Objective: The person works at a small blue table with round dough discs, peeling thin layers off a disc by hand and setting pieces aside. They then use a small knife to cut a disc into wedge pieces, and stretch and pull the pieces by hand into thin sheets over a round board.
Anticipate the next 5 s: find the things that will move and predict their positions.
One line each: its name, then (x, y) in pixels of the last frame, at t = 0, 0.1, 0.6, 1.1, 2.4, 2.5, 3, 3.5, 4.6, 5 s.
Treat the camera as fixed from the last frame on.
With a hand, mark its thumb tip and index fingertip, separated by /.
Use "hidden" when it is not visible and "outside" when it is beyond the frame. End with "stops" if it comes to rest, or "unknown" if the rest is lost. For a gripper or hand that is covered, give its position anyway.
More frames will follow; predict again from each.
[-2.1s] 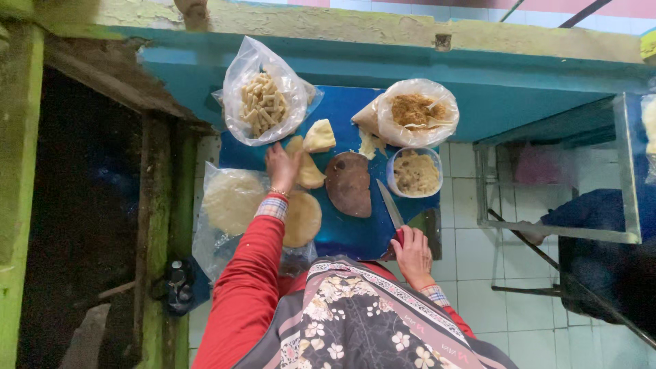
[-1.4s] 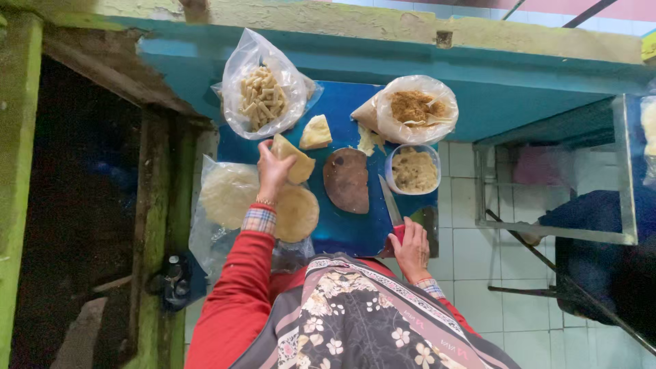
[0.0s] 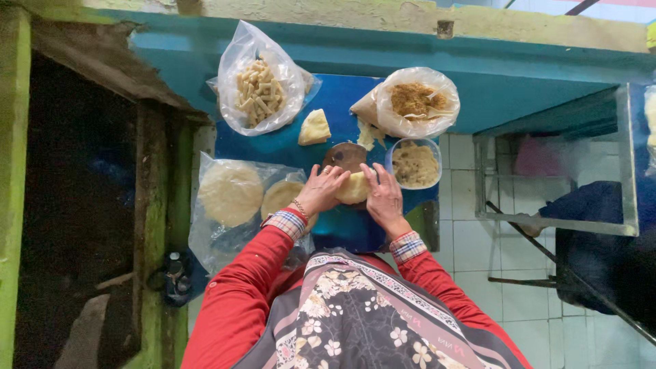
red-handled knife: hidden hidden (392, 205) (377, 217) (354, 202) (354, 203) (352, 206) (348, 205) (391, 232) (392, 232)
left hand: (341, 202)/(351, 171) (339, 207)/(349, 171) (339, 184)/(332, 168) (336, 182)/(337, 173) (337, 194)/(359, 181) (335, 195)/(358, 181) (334, 199)/(356, 184) (334, 191)/(358, 183) (334, 180)/(355, 166) (336, 185)/(324, 166)
right hand: (370, 188)/(363, 162) (370, 188)/(357, 166) (384, 228)/(397, 209) (378, 236)/(384, 222) (350, 217)/(360, 217) (349, 214)/(359, 213) (346, 215)/(356, 213) (343, 209)/(353, 209) (390, 252)/(400, 250) (357, 197)/(364, 176)

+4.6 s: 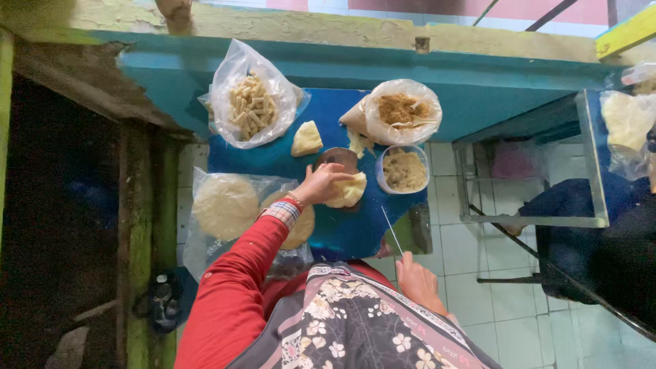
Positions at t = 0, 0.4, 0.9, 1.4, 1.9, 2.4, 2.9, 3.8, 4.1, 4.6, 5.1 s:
red-handled knife: (397, 241) (398, 240) (400, 239) (400, 239) (400, 239) (399, 239) (399, 239) (344, 200) (366, 236) (364, 217) (344, 204)
left hand: (336, 191)/(357, 176) (339, 196)/(326, 177) (345, 200)/(330, 184) (338, 199)/(336, 185) (334, 191)/(330, 179) (335, 182)/(321, 172) (332, 179)/(325, 162) (331, 177)/(324, 163) (332, 179)/(326, 166) (328, 186)/(321, 171) (326, 187)/(320, 173)
right hand: (396, 261)/(405, 259) (362, 207)/(368, 185) (360, 196)/(361, 181) (376, 203)/(371, 187) (374, 194)/(373, 180) (375, 205)/(383, 193) (399, 254)/(403, 242) (340, 217)/(348, 214) (370, 261)/(374, 254) (365, 242)/(370, 219) (349, 235)/(346, 205)

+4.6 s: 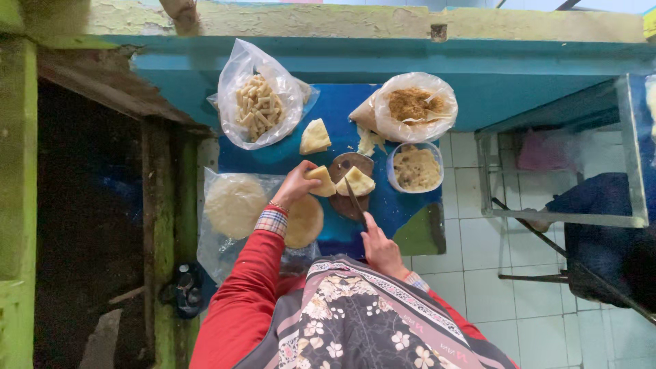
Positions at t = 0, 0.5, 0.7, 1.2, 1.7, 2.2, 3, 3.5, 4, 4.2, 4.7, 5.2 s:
red-handled knife: (360, 211) (342, 198) (337, 194) (385, 227) (405, 238) hidden hidden hidden (402, 229) (402, 229) hidden hidden
folded dough stack: (339, 182) (337, 183) (336, 180) (342, 182) (357, 182) (359, 183) (316, 182) (309, 170) stops
round layered dough disc: (300, 220) (300, 220) (300, 220) (300, 220) (300, 220) (300, 220) (300, 220) (300, 220) (298, 218) (302, 220) (338, 182) (339, 188)
left hand: (326, 180)/(321, 166) (324, 181)/(319, 167) (321, 179)/(316, 164) (337, 182)/(340, 165) (360, 179)/(349, 167) (365, 189)/(347, 170) (323, 164)/(300, 150) (300, 172)/(286, 159) (293, 218)/(287, 218) (301, 224)/(296, 224) (326, 187)/(338, 181) (336, 189)/(338, 186)
right hand: (363, 235)/(368, 212) (348, 228)/(345, 198) (351, 227)/(342, 194) (388, 250)/(390, 228) (404, 254)/(410, 230) (367, 203)/(375, 176) (317, 179)/(322, 168) (335, 188)/(333, 177) (316, 227)/(311, 210) (323, 204)/(325, 186) (351, 206)/(345, 190) (345, 184)/(344, 181)

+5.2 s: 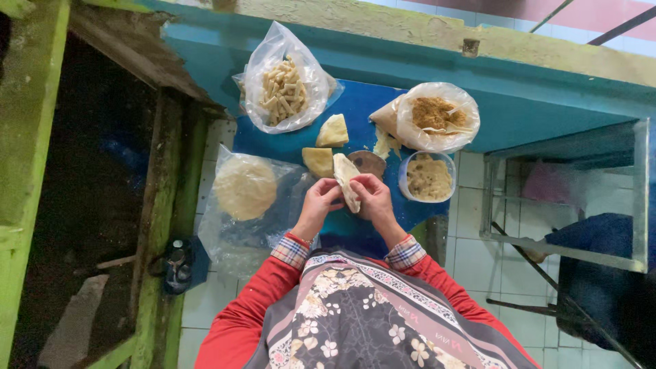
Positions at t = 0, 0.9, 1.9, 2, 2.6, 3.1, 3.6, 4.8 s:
round layered dough disc: (346, 181) (348, 190) (355, 198) (355, 199) (295, 211) (290, 210) stops
left hand: (341, 183)/(343, 180) (341, 189)/(339, 186) (349, 202)/(348, 199) (341, 203)/(341, 200) (279, 205)/(278, 201) (347, 190)/(353, 190) (349, 187)/(355, 185) (348, 184)/(349, 188)
right hand: (351, 180)/(350, 176) (351, 190)/(351, 190) (364, 180)/(367, 181) (374, 177)/(375, 179) (387, 170)/(382, 175) (385, 178)/(376, 177) (370, 183)/(372, 179) (356, 199)/(356, 195)

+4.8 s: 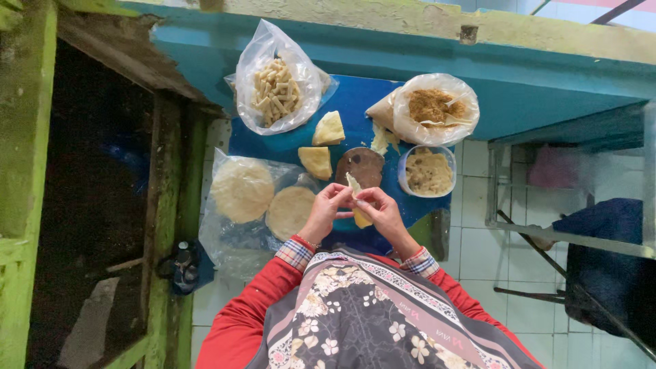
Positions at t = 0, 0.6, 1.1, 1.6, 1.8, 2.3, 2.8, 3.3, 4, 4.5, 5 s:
left hand: (348, 187)/(350, 190) (351, 195)/(352, 192) (346, 196)/(350, 194) (353, 200)/(355, 200) (354, 201)/(353, 202) (358, 214)/(351, 205) (354, 204)/(351, 203) (349, 199)/(350, 201) (352, 197)/(350, 197) (352, 202)/(353, 201) (346, 191)/(350, 189)

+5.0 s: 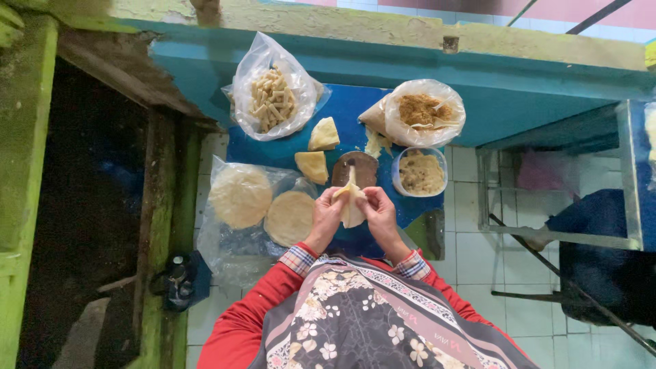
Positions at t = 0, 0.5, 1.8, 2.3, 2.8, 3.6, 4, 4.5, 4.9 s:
thin dough sheet: (352, 198) (355, 200) (388, 189) (365, 205) (344, 196) (347, 198) (346, 192) (351, 196) (343, 196)
left hand: (346, 191)/(350, 189) (342, 193)/(345, 194) (284, 202)/(278, 194) (345, 200)/(349, 198) (342, 199)/(343, 196) (350, 204)/(351, 202) (347, 195)/(348, 195) (346, 195)/(351, 193) (342, 193)/(344, 192)
right hand: (358, 198)/(360, 192) (369, 184)/(369, 187) (388, 173)/(381, 175) (370, 183)/(366, 187) (352, 212)/(357, 199) (359, 201)/(358, 198) (357, 200)/(354, 198) stops

